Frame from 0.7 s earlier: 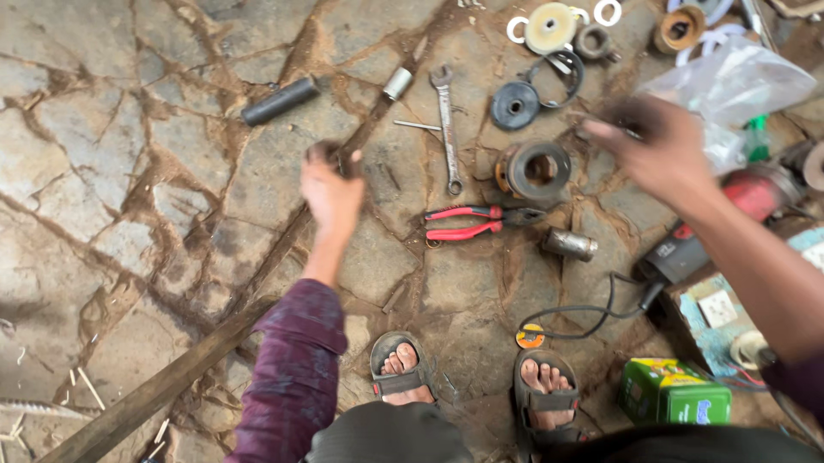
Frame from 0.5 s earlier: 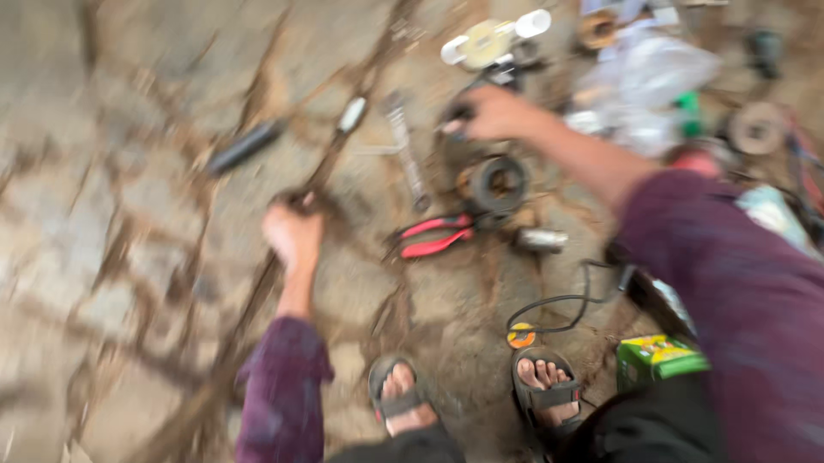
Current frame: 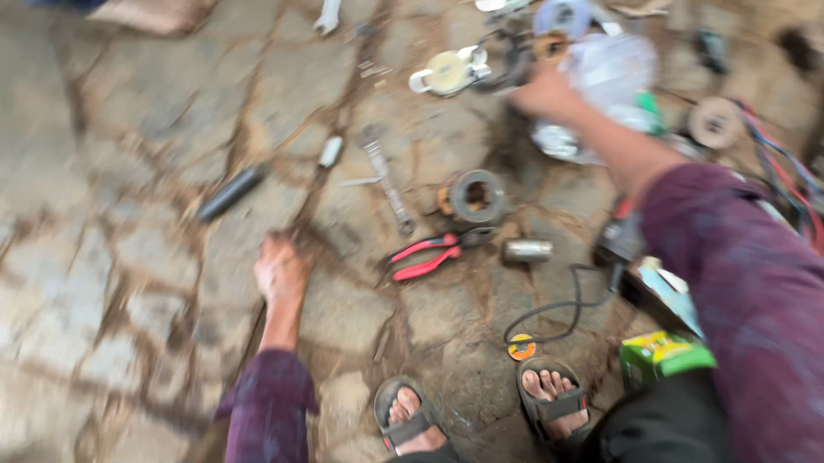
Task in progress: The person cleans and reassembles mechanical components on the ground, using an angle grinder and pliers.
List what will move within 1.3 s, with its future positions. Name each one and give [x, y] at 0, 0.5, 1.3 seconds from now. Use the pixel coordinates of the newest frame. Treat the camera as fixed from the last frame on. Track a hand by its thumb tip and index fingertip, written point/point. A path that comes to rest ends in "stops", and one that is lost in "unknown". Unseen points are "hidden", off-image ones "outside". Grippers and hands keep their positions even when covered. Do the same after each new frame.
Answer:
cylindrical metal housing with brass end: [471, 197] [448, 195] [555, 172]
dark grey disc with centre hole: [507, 114] [573, 88] [573, 88]
black ring: [502, 62] [518, 48] [518, 48]
left hand: [309, 254]/[294, 238] [311, 211]/[301, 214] [361, 160]/[360, 153]
right hand: [513, 91]/[526, 79] [457, 178]/[460, 167] [589, 131]/[595, 134]

